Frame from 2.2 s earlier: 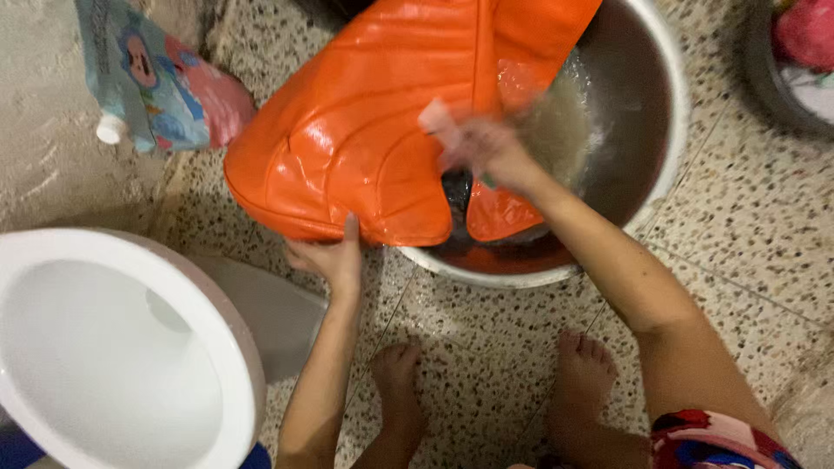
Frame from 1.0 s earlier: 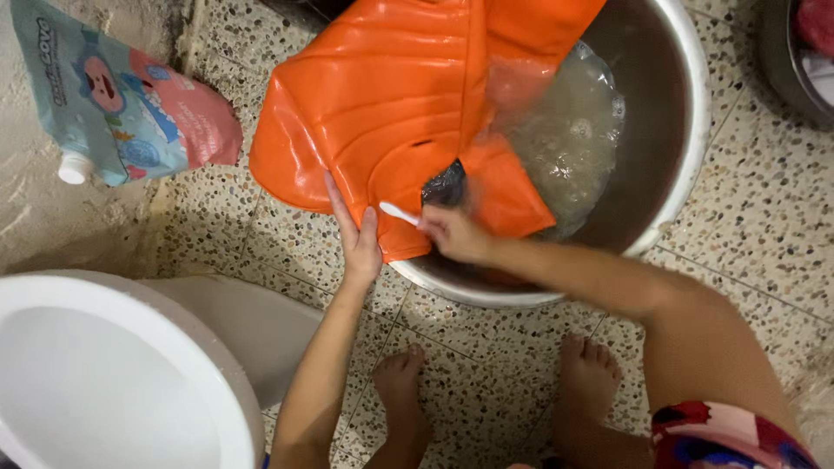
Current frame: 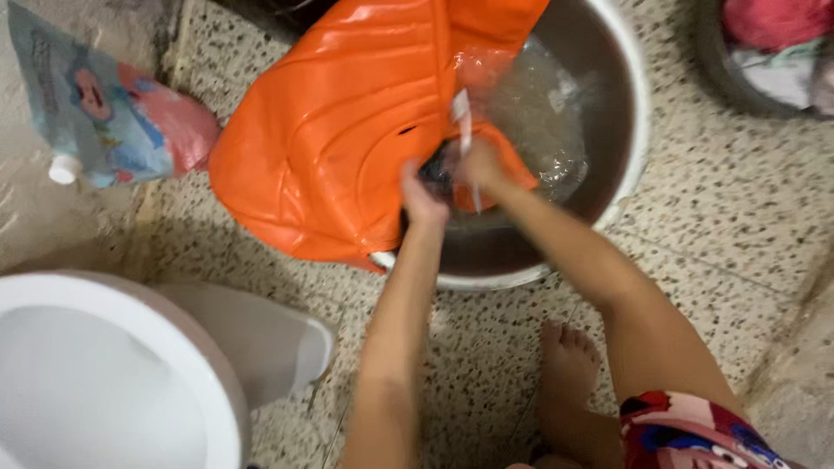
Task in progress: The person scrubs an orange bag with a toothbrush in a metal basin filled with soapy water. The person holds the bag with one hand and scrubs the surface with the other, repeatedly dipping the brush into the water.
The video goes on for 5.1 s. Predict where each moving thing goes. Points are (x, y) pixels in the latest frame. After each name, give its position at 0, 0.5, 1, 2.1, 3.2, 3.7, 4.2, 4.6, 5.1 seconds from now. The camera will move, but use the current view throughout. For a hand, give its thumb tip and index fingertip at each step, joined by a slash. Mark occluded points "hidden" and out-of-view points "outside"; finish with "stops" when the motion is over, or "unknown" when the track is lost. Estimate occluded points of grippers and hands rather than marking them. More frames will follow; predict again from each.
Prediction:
orange bag: (367, 125) (378, 113) (374, 103) (400, 92) (388, 110) (380, 123) (380, 118) stops
white and green toothbrush: (468, 149) (537, 130) (494, 158) (485, 169) (543, 151) (516, 138) (519, 126) (507, 139) (533, 129)
left hand: (415, 162)/(425, 160) (389, 150)/(420, 128) (398, 148)/(427, 127) (429, 134)/(471, 127) (455, 147)/(448, 127) (396, 156)/(428, 130) (359, 160)/(418, 129) (355, 153)/(419, 117) (413, 155)/(414, 133)
right hand: (450, 165)/(451, 157) (528, 113)/(521, 105) (491, 173)/(482, 170) (526, 155)/(493, 143) (541, 138)/(541, 129) (505, 139)/(507, 134) (486, 132)/(497, 133) (486, 147)/(489, 146) (534, 119)/(532, 116)

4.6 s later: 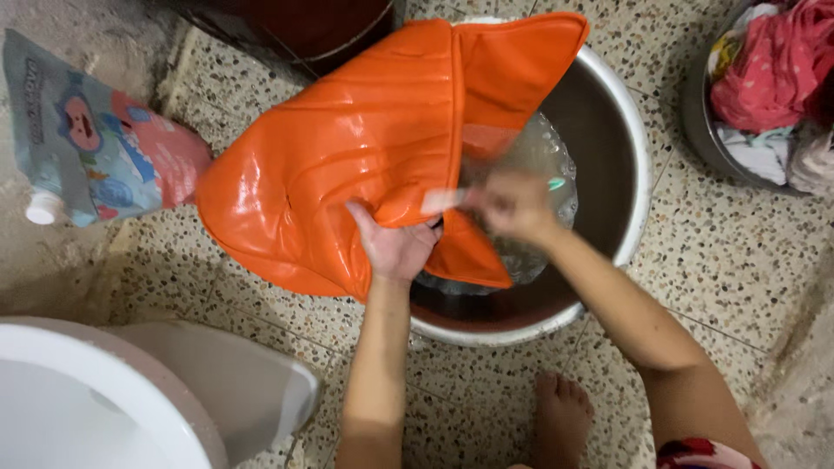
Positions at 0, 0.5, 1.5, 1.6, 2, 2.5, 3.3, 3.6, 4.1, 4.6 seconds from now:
orange bag: (375, 162) (374, 161) (377, 161) (377, 162) (375, 165) (376, 162) (372, 174) (366, 175) (363, 169) (345, 194)
white and green toothbrush: (495, 193) (516, 178) (476, 192) (486, 176) (484, 186) (507, 179) (465, 157) (490, 140) (518, 140) (558, 150)
left hand: (348, 200)/(412, 167) (404, 201)/(404, 179) (426, 220)/(414, 190) (425, 221)/(415, 192) (426, 221)/(409, 184) (435, 191)/(435, 183) (424, 211)/(421, 203) (456, 235)/(458, 227) (292, 263)/(278, 258) (247, 307)/(247, 261)
right hand: (475, 199)/(478, 198) (517, 169)/(515, 166) (458, 193)/(461, 194) (467, 175)/(463, 172) (475, 190)/(467, 186) (505, 176)/(506, 176) (455, 172)/(441, 159) (482, 142)/(484, 139) (505, 128)/(501, 115) (543, 129)/(532, 126)

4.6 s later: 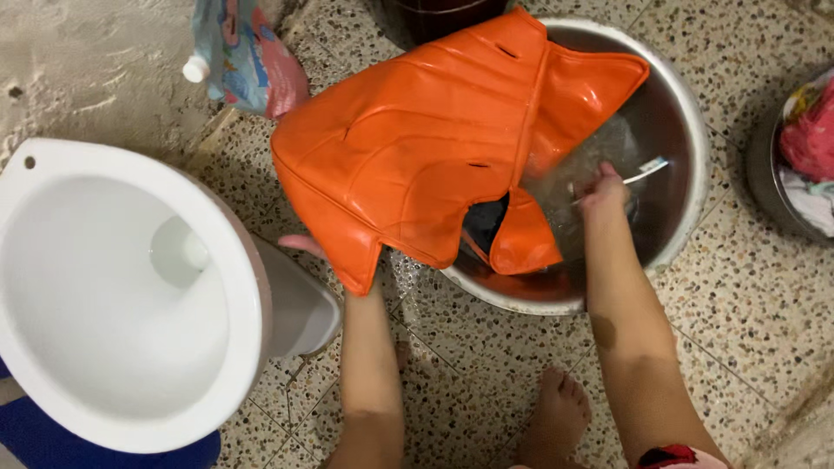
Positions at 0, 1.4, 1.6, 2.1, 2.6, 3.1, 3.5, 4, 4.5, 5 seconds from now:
orange bag: (443, 146) (465, 145) (462, 148) (457, 149) (462, 146) (458, 140) stops
white and green toothbrush: (620, 182) (448, 198) (442, 201) (440, 195) (436, 197) (444, 208) (457, 170) (460, 178) (483, 175) (552, 158)
left hand: (332, 214)/(343, 177) (383, 219)/(385, 209) (380, 220)/(385, 216) (379, 222)/(383, 215) (386, 219)/(383, 202) (381, 212)/(386, 195) (383, 210)/(384, 192) (385, 214)/(386, 195) (392, 208)/(393, 184) (388, 214)/(381, 190)
right hand: (612, 159)/(602, 156) (449, 196)/(435, 193) (440, 202)/(433, 190) (440, 190)/(424, 182) (431, 194)/(415, 183) (445, 209)/(427, 206) (453, 183)/(437, 175) (450, 190)/(437, 182) (474, 176)/(468, 164) (531, 161)/(522, 153)

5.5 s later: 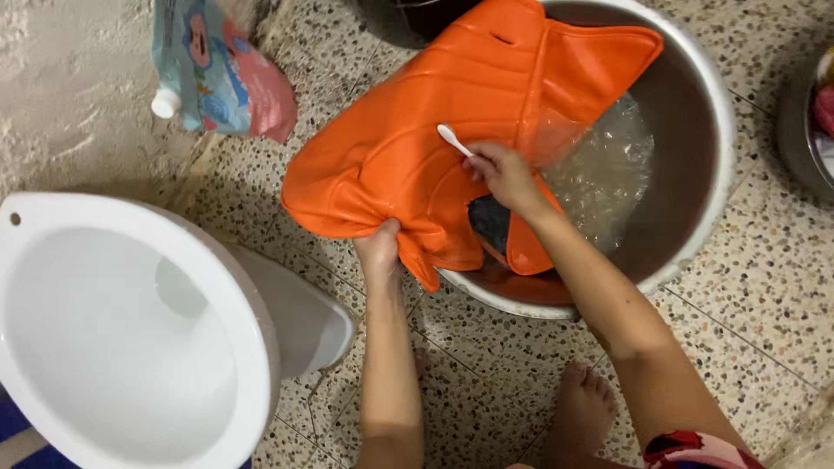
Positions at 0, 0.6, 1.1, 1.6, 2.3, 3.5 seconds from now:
white and green toothbrush: (480, 162) (463, 161) (443, 165) (451, 164) (483, 163) (459, 196)
left hand: (396, 223)/(379, 199) (398, 234)/(391, 214) (402, 233)/(398, 218) (400, 231)/(397, 219) (399, 226)/(395, 210) (404, 214)/(406, 210)
right hand: (472, 160)/(466, 155) (444, 157)/(451, 165) (424, 171)/(431, 175) (431, 164)/(435, 163) (470, 161)/(471, 170) (497, 191)/(485, 166)

